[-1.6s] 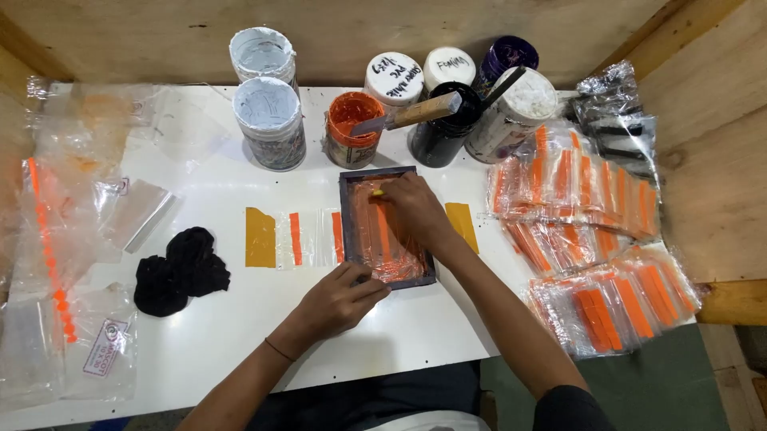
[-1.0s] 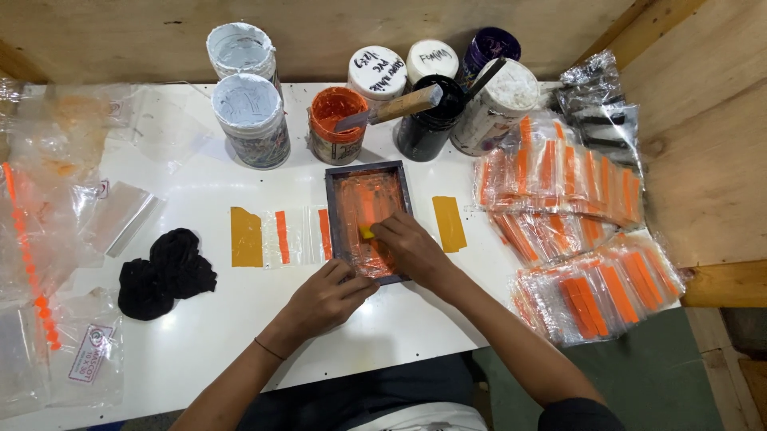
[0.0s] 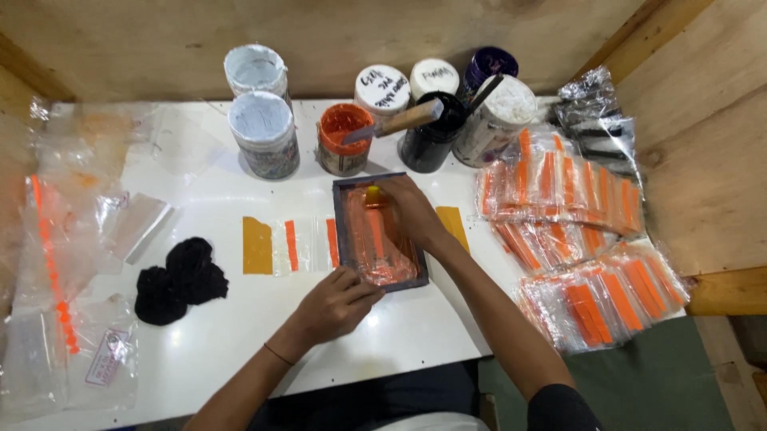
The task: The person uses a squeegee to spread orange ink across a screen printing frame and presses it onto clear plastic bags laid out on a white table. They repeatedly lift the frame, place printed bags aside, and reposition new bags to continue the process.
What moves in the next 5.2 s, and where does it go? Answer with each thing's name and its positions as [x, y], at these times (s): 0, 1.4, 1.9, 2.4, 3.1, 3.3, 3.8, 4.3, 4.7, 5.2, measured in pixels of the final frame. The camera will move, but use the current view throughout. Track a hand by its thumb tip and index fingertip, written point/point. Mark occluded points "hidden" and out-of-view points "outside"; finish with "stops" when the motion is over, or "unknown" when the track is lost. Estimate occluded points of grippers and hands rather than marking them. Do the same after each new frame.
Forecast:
screen printing frame: [380, 233] [383, 235] [383, 234] [385, 234] [385, 234] [386, 234] [385, 234] [395, 230] [408, 227] [404, 233]
yellow squeegee: [374, 194] [410, 173] stops
left hand: [377, 298]/[381, 297] [271, 237]/[274, 226] [273, 238]/[278, 225] [277, 235]/[278, 224] [277, 238]/[280, 225] [277, 237]/[280, 225] [277, 237]/[279, 224] [273, 237]/[277, 225] [255, 240]/[260, 228] [252, 240]/[254, 227]
right hand: [385, 192]/[373, 191] [408, 207]/[410, 187] [408, 207]/[411, 186] [408, 207]/[410, 186] [410, 207]/[412, 185] [410, 206]/[411, 184] [411, 207]/[412, 186] [421, 202]/[422, 181] [434, 200]/[436, 179] [431, 205]/[433, 184]

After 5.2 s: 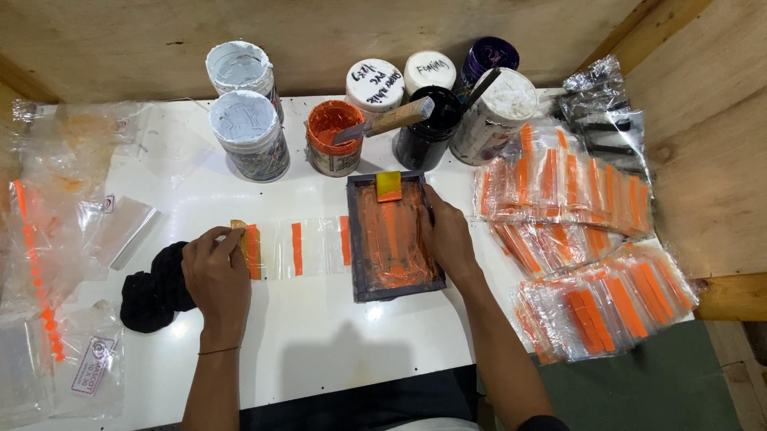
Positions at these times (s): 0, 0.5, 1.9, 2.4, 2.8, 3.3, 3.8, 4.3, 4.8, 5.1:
yellow squeegee: [388, 186] [388, 186] [385, 192] [381, 194] [383, 214] [383, 237] [388, 265] [385, 218] [383, 209] [385, 238]
left hand: [236, 244]/[239, 231] [237, 243]/[238, 231] [362, 299]/[375, 301] [364, 307]/[376, 302] [367, 309]/[377, 304] [367, 309]/[374, 304] [369, 309]/[372, 305] [369, 308]/[374, 306] [367, 302]/[373, 301] [369, 309]/[374, 306]
right hand: [421, 207]/[424, 184] [422, 211]/[422, 188] [397, 197]/[393, 175] [385, 195]/[382, 189] [387, 217]/[383, 214] [388, 241]/[382, 238] [394, 275]/[388, 266] [389, 226]/[384, 216] [389, 219]/[381, 211] [393, 243]/[386, 239]

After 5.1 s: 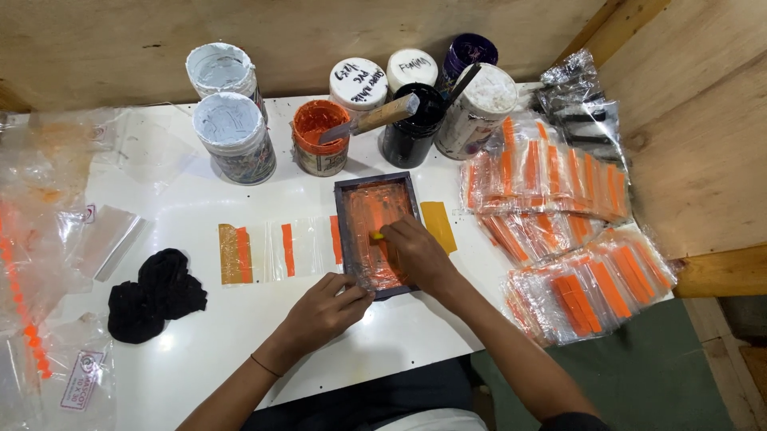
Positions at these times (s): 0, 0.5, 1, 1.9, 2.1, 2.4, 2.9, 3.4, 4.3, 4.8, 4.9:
yellow squeegee: [378, 236] [385, 270] [372, 192] [378, 186] stops
left hand: [365, 307]/[370, 303] [366, 305]/[370, 303] [365, 299]/[370, 297] [249, 227]/[254, 229] [216, 230]/[216, 226] [223, 236]/[221, 230] stops
right hand: [386, 240]/[378, 236] [398, 274]/[383, 266] [394, 201]/[370, 187] [403, 199]/[413, 177] [406, 199]/[412, 180] [406, 202]/[414, 181] [409, 198]/[415, 180] stops

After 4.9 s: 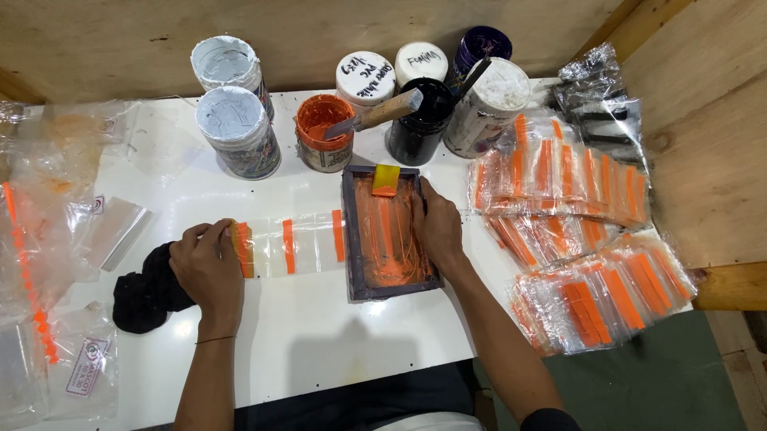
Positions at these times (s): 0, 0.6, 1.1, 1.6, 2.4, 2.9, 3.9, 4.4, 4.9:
screen printing frame: [391, 232] [391, 231] [371, 307] [367, 333] [371, 320] stops
strip of plastic bags with orange stripes: [316, 242] [314, 242] [310, 240] [310, 240] [307, 242] [315, 239] [600, 307] outside outside
left hand: [226, 230]/[224, 222] [225, 231]/[223, 223] [225, 231]/[226, 223] [225, 230]/[225, 221] [223, 232]/[220, 227] [225, 229]/[223, 219] [374, 259]/[380, 247] [551, 315]/[557, 291] [585, 329]/[584, 298]
right hand: [414, 194]/[419, 178] [414, 195]/[420, 177] [343, 264]/[324, 248] [324, 296]/[307, 276] [395, 216]/[394, 210] [407, 203]/[403, 189] [581, 225]/[576, 212] [732, 246]/[714, 236] [741, 258]/[725, 248]

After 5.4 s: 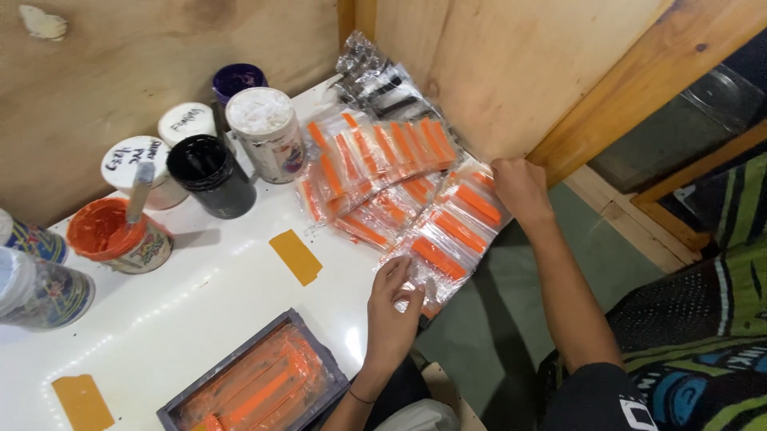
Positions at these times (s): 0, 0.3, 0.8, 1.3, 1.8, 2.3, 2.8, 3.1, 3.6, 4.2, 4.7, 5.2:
strip of plastic bags with orange stripes: [449, 231] [452, 237] [427, 223] stops
left hand: [418, 286]/[409, 256] [395, 307]/[389, 273] [107, 337]/[105, 320] outside outside outside outside outside outside outside outside outside
right hand: [510, 176]/[505, 186] [489, 183]/[499, 178] [234, 308]/[224, 302] [30, 351]/[9, 346] outside outside outside outside outside [17, 373]/[20, 362] [36, 379]/[31, 369] [92, 346]/[83, 340]

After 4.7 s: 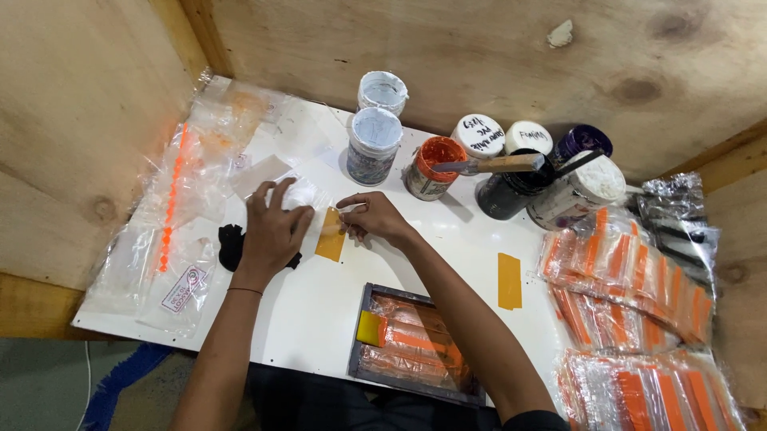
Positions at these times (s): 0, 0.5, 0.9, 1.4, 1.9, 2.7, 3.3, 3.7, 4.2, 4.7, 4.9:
screen printing frame: [418, 342] [418, 342] [418, 342] [418, 342] [418, 342] [418, 342] [418, 342] [418, 342] [422, 344] [408, 334] [396, 293]
strip of blank clear plastic bags: [309, 200] [337, 206] [378, 234] [429, 251] [441, 251] [440, 249] [442, 247] [443, 247] [438, 236] stops
left hand: [312, 210]/[306, 212] [292, 198]/[286, 193] [287, 196]/[278, 195] [349, 246]/[352, 241] [351, 249]/[356, 236] [354, 252]/[357, 236] [353, 249]/[357, 232] [353, 247]/[357, 231] [347, 239]/[350, 232] [343, 233]/[345, 228] [328, 217]/[329, 213]
right hand: [341, 218]/[337, 208] [384, 233]/[376, 222] [440, 256]/[429, 245] [489, 270]/[481, 258] [491, 281]/[494, 256] [496, 283]/[499, 257] [496, 283]/[500, 256] [497, 279]/[499, 256] [427, 307]/[419, 285] [424, 291]/[418, 278] [426, 258]/[423, 244]

